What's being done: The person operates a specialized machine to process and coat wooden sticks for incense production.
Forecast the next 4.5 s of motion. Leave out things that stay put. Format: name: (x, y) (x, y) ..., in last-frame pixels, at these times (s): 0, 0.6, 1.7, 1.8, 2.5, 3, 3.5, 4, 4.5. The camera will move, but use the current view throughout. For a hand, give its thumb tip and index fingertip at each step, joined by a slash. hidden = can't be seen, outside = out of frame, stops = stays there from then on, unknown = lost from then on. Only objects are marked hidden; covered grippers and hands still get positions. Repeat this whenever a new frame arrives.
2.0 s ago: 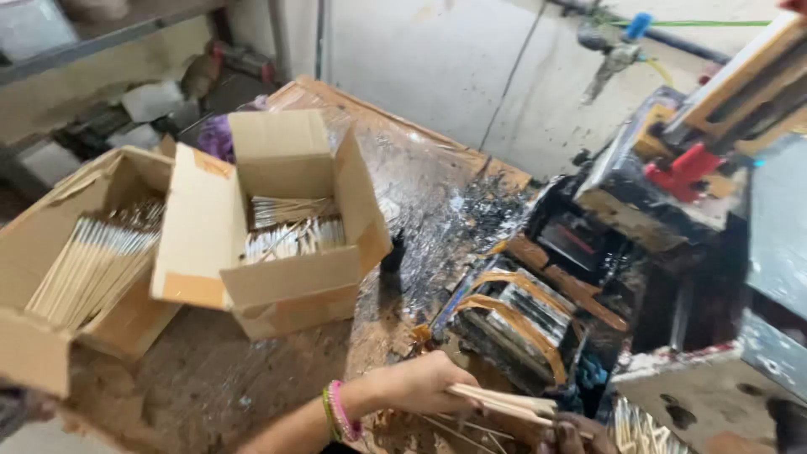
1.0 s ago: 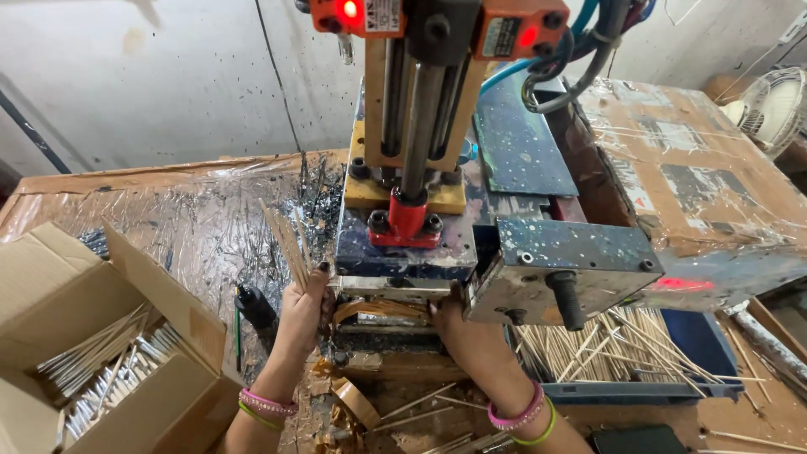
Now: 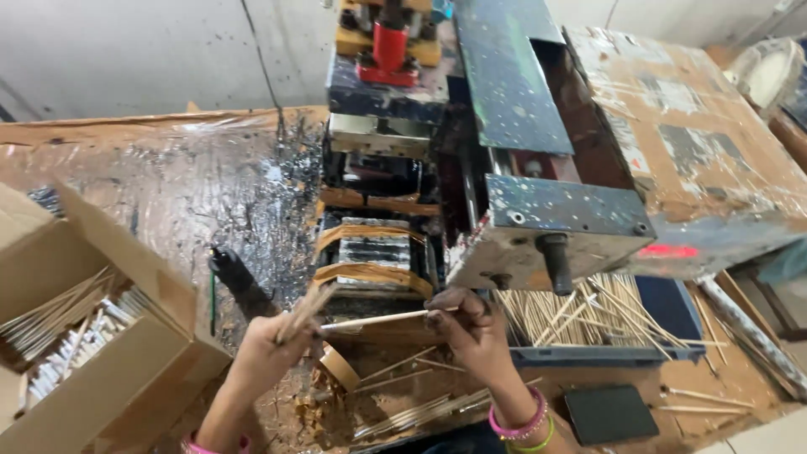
small bundle of wooden sticks: (304, 314) (275, 203) (374, 346) (321, 288) (277, 207) (240, 319) (376, 364) (267, 208) (266, 206)
thin wooden stick: (378, 319) (364, 247) hidden hidden hidden hidden hidden hidden hidden
thin wooden stick: hidden hidden (407, 343) (383, 318) (330, 246) (431, 283) hidden hidden hidden
thin wooden stick: hidden hidden hidden hidden hidden hidden (411, 349) (355, 245) hidden
left hand: (315, 335)/(321, 334) (310, 233)/(303, 259) (355, 363)/(360, 366) (319, 323)/(324, 335) (309, 235)/(306, 255) (249, 335)/(255, 317) (351, 359)/(360, 345) (294, 233)/(304, 255) (300, 234)/(306, 255)
right hand: (438, 311)/(435, 306) (427, 268)/(417, 247) (455, 337)/(447, 330) (451, 320)/(441, 312) (429, 275)/(421, 263) (494, 310)/(491, 293) (428, 349)/(425, 338) (436, 266)/(411, 240) (424, 257)/(441, 252)

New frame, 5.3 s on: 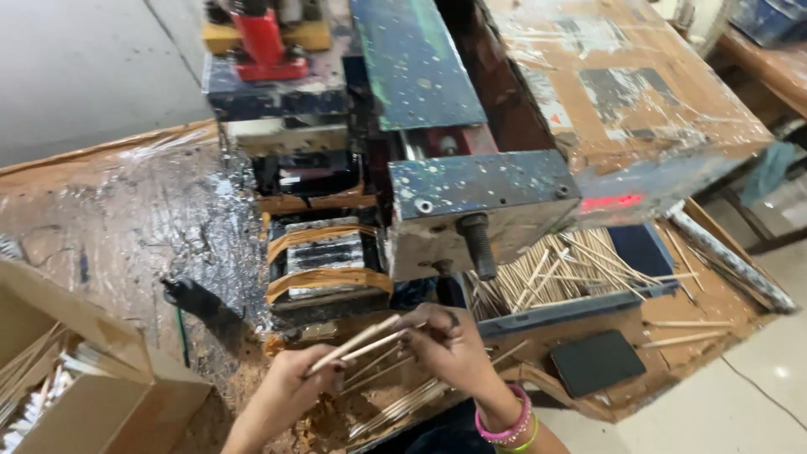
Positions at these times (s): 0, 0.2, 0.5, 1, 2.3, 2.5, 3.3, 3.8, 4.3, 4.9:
small bundle of wooden sticks: (349, 346) (246, 274) (190, 232) (191, 227) (206, 221) (206, 220) (158, 310) hidden hidden hidden
thin wooden stick: (372, 346) (322, 306) (292, 258) hidden hidden hidden hidden hidden hidden hidden
thin wooden stick: hidden hidden hidden hidden hidden hidden hidden (338, 328) (296, 252) (344, 274)
thin wooden stick: hidden hidden hidden hidden hidden hidden hidden (296, 316) (201, 228) (276, 289)
left hand: (330, 371)/(342, 370) (253, 308)/(261, 325) (234, 256)/(233, 281) (233, 251)/(235, 276) (238, 264)/(240, 281) (241, 256)/(243, 275) (175, 347)/(178, 338) (281, 344)/(288, 346) (241, 251)/(244, 264) (212, 288)/(230, 270)
right hand: (405, 340)/(398, 330) (383, 313)/(370, 299) (367, 267)/(339, 244) (370, 255)/(384, 250) (374, 265)/(344, 246) (371, 264)/(351, 245) (480, 295)/(488, 287) (392, 320)/(386, 311) (372, 267)/(346, 244) (415, 291)/(410, 274)

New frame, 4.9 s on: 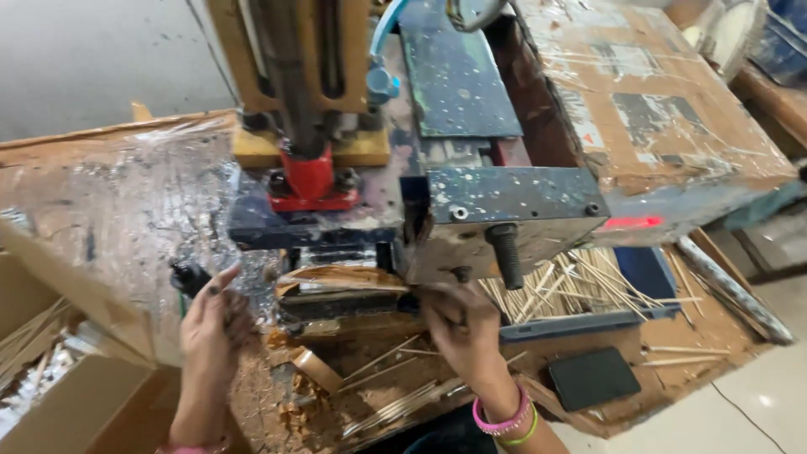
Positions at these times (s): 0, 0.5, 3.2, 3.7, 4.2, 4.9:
large bundle of wooden sticks: hidden hidden (167, 384) (186, 373) (83, 297) (290, 351)
thin wooden stick: (282, 295) (347, 350) hidden hidden hidden hidden
left hand: (218, 292)/(236, 274) (303, 367)/(315, 362) unknown
right hand: (423, 301)/(419, 284) (382, 342)/(373, 327) (169, 365)/(157, 393) (187, 373)/(182, 384) (89, 346)/(68, 338) (271, 372)/(262, 354)

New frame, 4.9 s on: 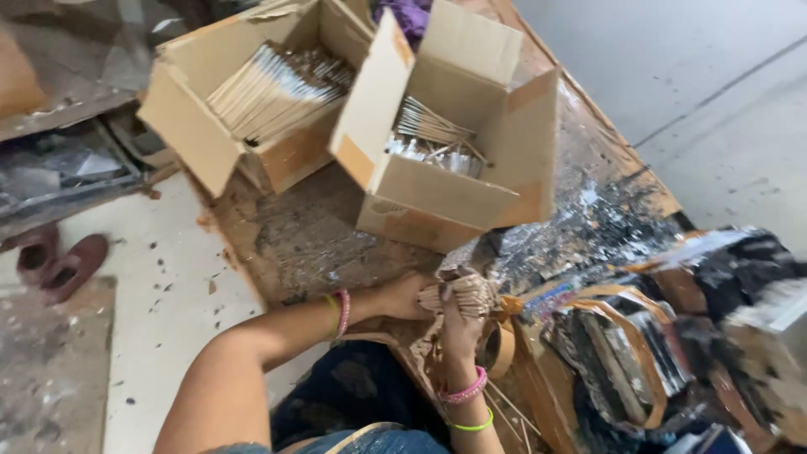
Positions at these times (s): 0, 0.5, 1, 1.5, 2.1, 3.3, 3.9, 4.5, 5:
large bundle of wooden sticks: (459, 298) (454, 304) (564, 190) (598, 205) (582, 199) (593, 201) (599, 208) (426, 245) (567, 201)
thin wooden stick: hidden (520, 362) (596, 312) (617, 320) (612, 323) hidden hidden hidden hidden
thin wooden stick: hidden hidden hidden hidden hidden hidden hidden (468, 279) (588, 313)
left hand: (435, 317)/(445, 292) (451, 340)/(463, 325) (565, 259)/(565, 250) (594, 263)/(592, 255) (568, 260)/(572, 251) (580, 262)/(585, 257) (585, 265)/(587, 261) (426, 280)/(428, 273) (549, 268)/(557, 266)
right hand: (446, 292)/(459, 278) (540, 371)/(543, 354) (634, 390)/(639, 365) (638, 404)/(655, 374) (654, 391)/(675, 398) (644, 405)/(661, 364) (657, 398)/(669, 413) outside (621, 395)/(631, 366)

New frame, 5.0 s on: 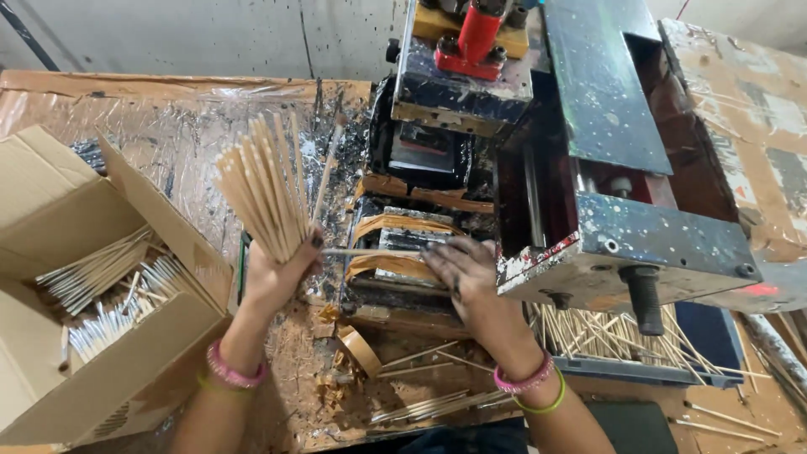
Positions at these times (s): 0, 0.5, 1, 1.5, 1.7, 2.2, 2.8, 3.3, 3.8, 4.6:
large bundle of wooden sticks: (267, 195) (286, 179) (260, 289) (354, 329) (281, 273) (283, 178) (227, 251) (364, 310) (293, 174) (212, 254)
thin wooden stick: (372, 252) (357, 230) (546, 311) hidden hidden hidden hidden hidden hidden hidden
thin wooden stick: hidden hidden hidden (418, 325) (397, 309) (415, 291) (434, 270) hidden hidden hidden
thin wooden stick: hidden hidden hidden hidden hidden hidden hidden (427, 327) (394, 236) hidden
thin wooden stick with metal tip: (324, 183) (335, 156) (297, 237) (320, 316) stops
left hand: (320, 251)/(325, 241) (335, 220)/(339, 211) (263, 325)/(252, 313) (355, 360)/(360, 344) (317, 316)/(322, 302) (336, 222)/(337, 211) (285, 287)/(281, 278) (350, 336)/(356, 327) (339, 219)/(343, 211) (281, 281)/(283, 277)
right hand: (444, 280)/(425, 258) (464, 269)/(476, 261) (549, 324)/(559, 315) (445, 330)/(439, 300) (446, 309)/(438, 296) (467, 276)/(461, 258) (507, 313)/(517, 316) (471, 330)/(468, 313) (463, 275)/(448, 243) (519, 322)/(523, 309)

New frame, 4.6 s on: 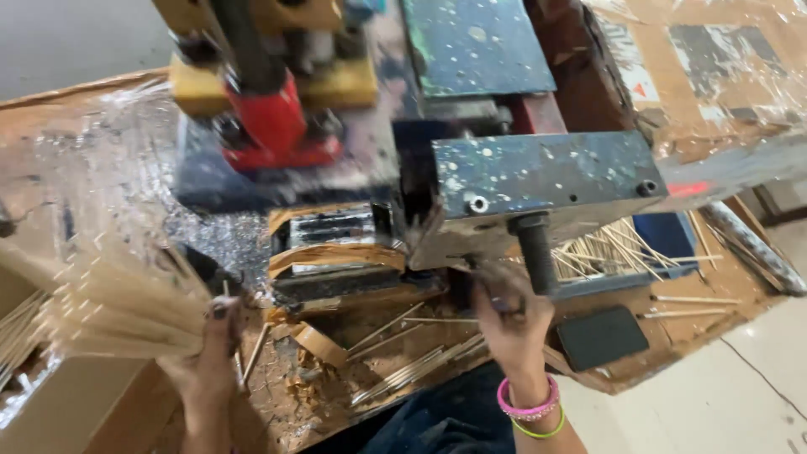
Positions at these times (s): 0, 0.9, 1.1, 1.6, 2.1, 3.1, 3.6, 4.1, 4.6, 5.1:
large bundle of wooden sticks: (126, 309) (172, 211) (176, 211) (166, 220) (233, 352) (185, 202) (166, 296) (321, 359) (178, 211) (180, 212)
thin wooden stick: hidden hidden hidden hidden (307, 321) (330, 292) (348, 270) hidden hidden hidden
thin wooden stick: hidden hidden hidden hidden hidden hidden hidden (379, 349) (304, 238) (315, 244)
left hand: (218, 312)/(219, 307) (247, 241)/(251, 230) (251, 241)/(253, 228) (234, 248)/(242, 242) (265, 375)/(267, 357) (253, 232)/(253, 229) (235, 305)/(239, 302) (313, 376)/(319, 366) (244, 237)/(248, 228) (244, 238)/(249, 234)
right hand: (471, 285)/(472, 271) (391, 249)/(360, 229) (398, 251)/(395, 238) (392, 243)/(403, 237) (460, 305)/(463, 287) (400, 252)/(402, 240) (433, 284)/(430, 270) (422, 335)/(414, 319) (386, 250)/(358, 225) (386, 243)/(398, 232)

